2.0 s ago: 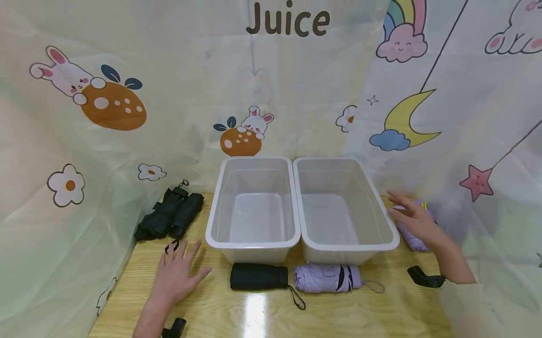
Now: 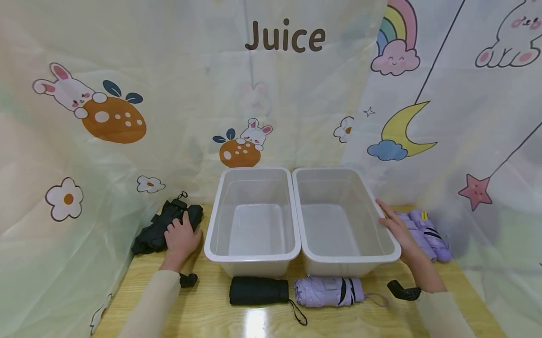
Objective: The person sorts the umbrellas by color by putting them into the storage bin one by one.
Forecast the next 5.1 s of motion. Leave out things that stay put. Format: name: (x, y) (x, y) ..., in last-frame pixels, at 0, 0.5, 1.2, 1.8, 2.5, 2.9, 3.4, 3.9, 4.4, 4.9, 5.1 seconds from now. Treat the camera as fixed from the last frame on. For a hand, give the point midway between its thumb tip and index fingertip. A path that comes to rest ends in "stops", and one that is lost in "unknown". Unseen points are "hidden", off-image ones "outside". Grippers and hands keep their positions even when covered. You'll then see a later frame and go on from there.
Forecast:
black folded umbrella: (191, 221) (194, 222) (192, 206) (216, 182) (260, 189) (265, 196) (265, 203) (265, 206) (262, 209) (257, 209) (257, 209)
left hand: (193, 221) (195, 220) (197, 201) (224, 178) (267, 189) (271, 198) (271, 205) (269, 209) (267, 205) (242, 167) (209, 171)

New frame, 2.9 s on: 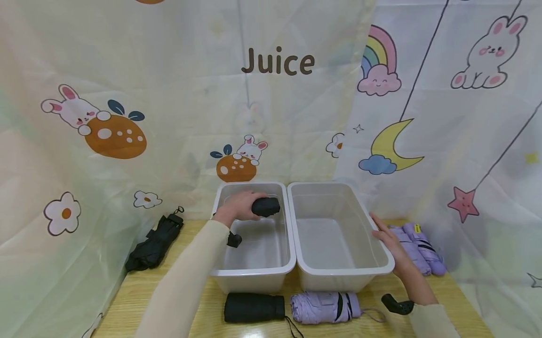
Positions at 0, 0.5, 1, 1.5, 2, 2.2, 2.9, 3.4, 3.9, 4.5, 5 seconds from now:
black folded umbrella: (260, 207) (261, 215) (261, 219) (258, 221) (252, 222) stops
black folded umbrella: (156, 243) (156, 243) (156, 243) (156, 243) (156, 243) (154, 243) (152, 242) (152, 242) (155, 243) (162, 238) (174, 202)
left hand: (266, 210) (267, 218) (265, 222) (263, 218) (238, 180) (206, 184) (164, 231) (162, 239) (164, 241) (167, 237) (179, 203)

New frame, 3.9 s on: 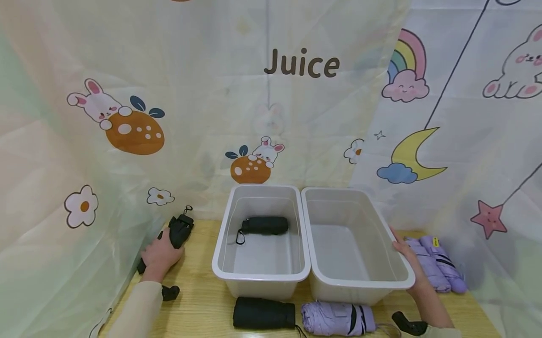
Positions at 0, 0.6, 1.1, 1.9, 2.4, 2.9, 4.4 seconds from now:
black folded umbrella: (169, 241) (177, 236) (191, 201) (263, 196) (273, 210) (273, 219) (270, 236)
left hand: (175, 240) (179, 235) (193, 202) (260, 199) (272, 212) (272, 221) (269, 236)

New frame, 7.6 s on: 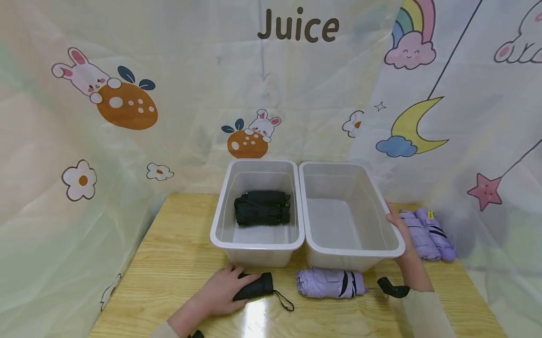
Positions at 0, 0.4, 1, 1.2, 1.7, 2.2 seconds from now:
black folded umbrella: (246, 286) (244, 292) (249, 249) (253, 223) (265, 196) (267, 195)
left hand: (257, 290) (253, 295) (255, 253) (260, 227) (271, 198) (272, 196)

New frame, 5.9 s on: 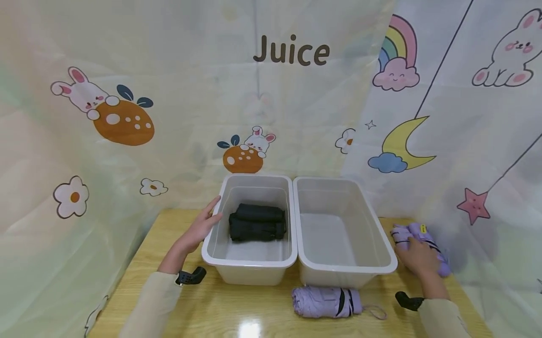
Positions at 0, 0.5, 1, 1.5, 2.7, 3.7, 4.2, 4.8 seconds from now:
purple folded umbrella: (406, 246) (406, 248) (406, 248) (423, 216) (340, 185) (318, 210) (319, 213) (317, 216)
right hand: (407, 244) (404, 247) (409, 245) (429, 217) (341, 187) (318, 211) (317, 214) (317, 217)

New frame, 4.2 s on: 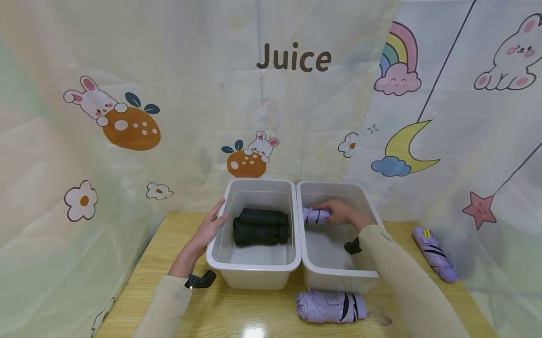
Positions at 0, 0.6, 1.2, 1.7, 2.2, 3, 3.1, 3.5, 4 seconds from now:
right hand: (321, 218) (321, 221) (321, 224) (319, 212) (356, 176) (420, 221) (423, 225) (430, 238) (432, 245)

